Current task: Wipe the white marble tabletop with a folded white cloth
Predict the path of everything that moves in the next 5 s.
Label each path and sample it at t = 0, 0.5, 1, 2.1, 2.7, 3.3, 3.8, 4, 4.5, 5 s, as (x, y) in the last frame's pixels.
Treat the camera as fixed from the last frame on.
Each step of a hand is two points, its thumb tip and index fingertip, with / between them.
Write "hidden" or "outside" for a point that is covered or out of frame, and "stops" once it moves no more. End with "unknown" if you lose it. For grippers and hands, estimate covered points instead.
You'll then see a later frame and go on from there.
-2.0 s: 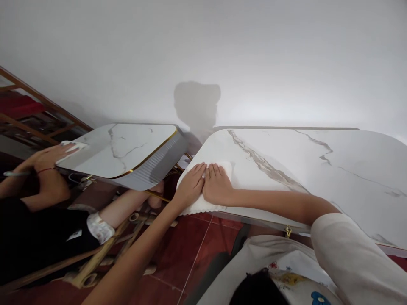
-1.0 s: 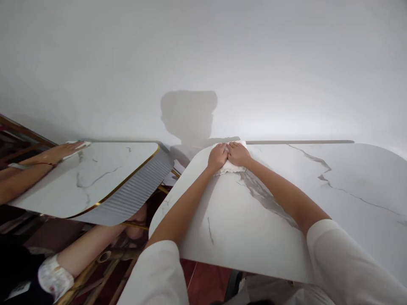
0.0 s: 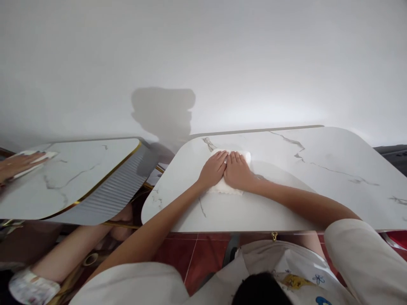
folded white cloth: (228, 172) (234, 214) (258, 173) (261, 143) (253, 185) (280, 197) (274, 157) (268, 146) (274, 136) (280, 148)
left hand: (225, 162)/(230, 154) (226, 200)/(229, 182) (252, 165)/(252, 154) (259, 136)/(259, 131) (250, 177)/(251, 165) (272, 186)/(274, 170) (268, 150)/(269, 142) (264, 140)/(267, 135) (271, 129)/(273, 129) (277, 141)/(282, 135)
right hand: (226, 167)/(229, 154) (231, 208)/(228, 187) (256, 168)/(251, 155) (260, 138)/(259, 130) (254, 181)/(252, 165) (280, 188)/(272, 171) (271, 151)/(265, 142) (267, 141)/(262, 133) (274, 129)/(270, 128) (282, 142)/(280, 134)

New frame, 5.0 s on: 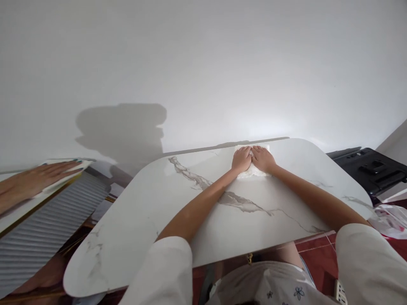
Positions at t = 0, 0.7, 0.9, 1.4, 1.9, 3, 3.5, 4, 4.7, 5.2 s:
folded white cloth: (252, 162) (264, 225) (273, 205) (259, 163) (258, 149) (277, 200) (304, 201) (285, 159) (283, 145) (296, 169)
left hand: (248, 155)/(253, 149) (257, 212)/(255, 189) (266, 194)/(265, 178) (254, 155)/(259, 154) (257, 142)/(258, 141) (274, 196)/(272, 177) (306, 197)/(298, 178) (288, 155)/(286, 147) (286, 142)/(284, 140) (302, 165)/(295, 158)
right hand: (253, 155)/(251, 148) (264, 212)/(254, 193) (274, 194)/(265, 180) (259, 155)/(255, 150) (259, 143)/(254, 141) (277, 194)/(268, 180) (306, 194)/(294, 179) (287, 153)/(280, 147) (286, 142)/(281, 138) (300, 162)/(292, 155)

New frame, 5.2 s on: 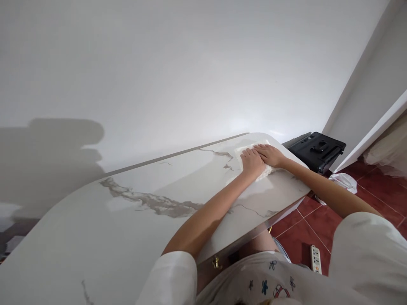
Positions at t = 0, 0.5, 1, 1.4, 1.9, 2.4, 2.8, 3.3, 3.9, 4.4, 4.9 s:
folded white cloth: (256, 162) (287, 182) (275, 153) (259, 143) (220, 152) (136, 180) (74, 208) outside outside (97, 237) (99, 196)
left hand: (259, 157)/(253, 152) (291, 180)/(280, 165) (278, 150)/(271, 141) (262, 139)/(257, 134) (219, 149)/(218, 145) (128, 178)/(135, 171) (50, 210)/(68, 194) outside outside (74, 244)/(86, 224) (86, 196)/(97, 184)
right hand: (257, 155)/(251, 150) (288, 176)/(276, 168) (277, 145)/(269, 142) (261, 135)/(256, 133) (224, 145)/(220, 142) (137, 175)/(139, 169) (60, 208)/(73, 195) outside outside (84, 241)/(94, 227) (93, 194)/(102, 186)

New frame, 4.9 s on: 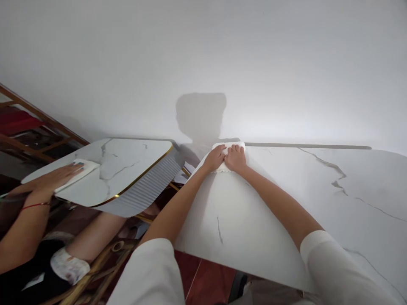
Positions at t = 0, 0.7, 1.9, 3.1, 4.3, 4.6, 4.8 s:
folded white cloth: (228, 157) (248, 156) (269, 209) (280, 152) (307, 253) (320, 215) (309, 185)
left hand: (223, 154)/(228, 148) (243, 155)/(247, 148) (263, 207)/(266, 191) (278, 148)/(279, 146) (300, 244)/(306, 220) (318, 210)/(320, 196) (307, 180)/(312, 173)
right hand: (228, 155)/(230, 151) (247, 155)/(250, 151) (272, 213)/(270, 196) (284, 150)/(283, 146) (317, 258)/(308, 227) (328, 215)/(322, 201) (315, 184)/(311, 176)

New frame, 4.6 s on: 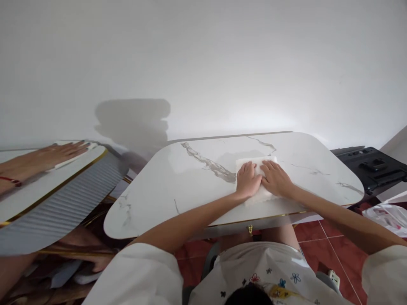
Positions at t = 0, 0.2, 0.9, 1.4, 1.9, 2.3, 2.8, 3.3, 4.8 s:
folded white cloth: (258, 179) (252, 161) (250, 141) (259, 152) (256, 188) (281, 190) (273, 159) (264, 142) (290, 189)
left hand: (256, 176)/(258, 166) (249, 157)/(253, 152) (249, 136)/(251, 134) (256, 147)/(259, 144) (252, 182)/(257, 172) (278, 185)/(281, 174) (272, 155)/(275, 149) (265, 138)/(266, 136) (288, 185)/(289, 172)
right hand: (262, 176)/(259, 169) (255, 159)/(253, 155) (252, 137)/(252, 136) (260, 149)/(260, 145) (259, 185)/(259, 174) (284, 188)/(282, 175) (276, 157)/(274, 151) (267, 140)/(265, 136) (294, 187)/(290, 172)

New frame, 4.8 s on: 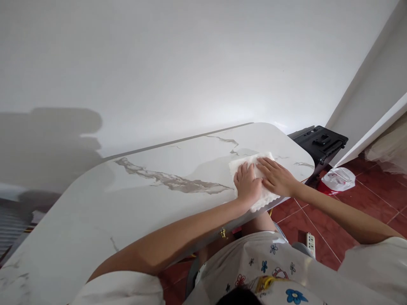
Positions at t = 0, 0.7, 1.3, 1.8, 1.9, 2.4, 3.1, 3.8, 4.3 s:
folded white cloth: (256, 180) (258, 152) (246, 132) (260, 137) (262, 142) (284, 167) (275, 137) (231, 135) (159, 156)
left hand: (254, 178)/(253, 164) (259, 146)/(259, 140) (248, 129)/(247, 125) (261, 134)/(262, 131) (264, 137)/(264, 133) (287, 164)/(284, 153) (278, 131)/(278, 129) (229, 132)/(232, 129) (152, 153)/(161, 146)
right hand: (258, 178)/(254, 165) (262, 148)/(259, 141) (249, 129)/(247, 126) (265, 135)/(262, 130) (267, 139)/(264, 133) (290, 165)/(284, 153) (279, 134)/(276, 129) (232, 133)/(231, 129) (155, 154)/(158, 148)

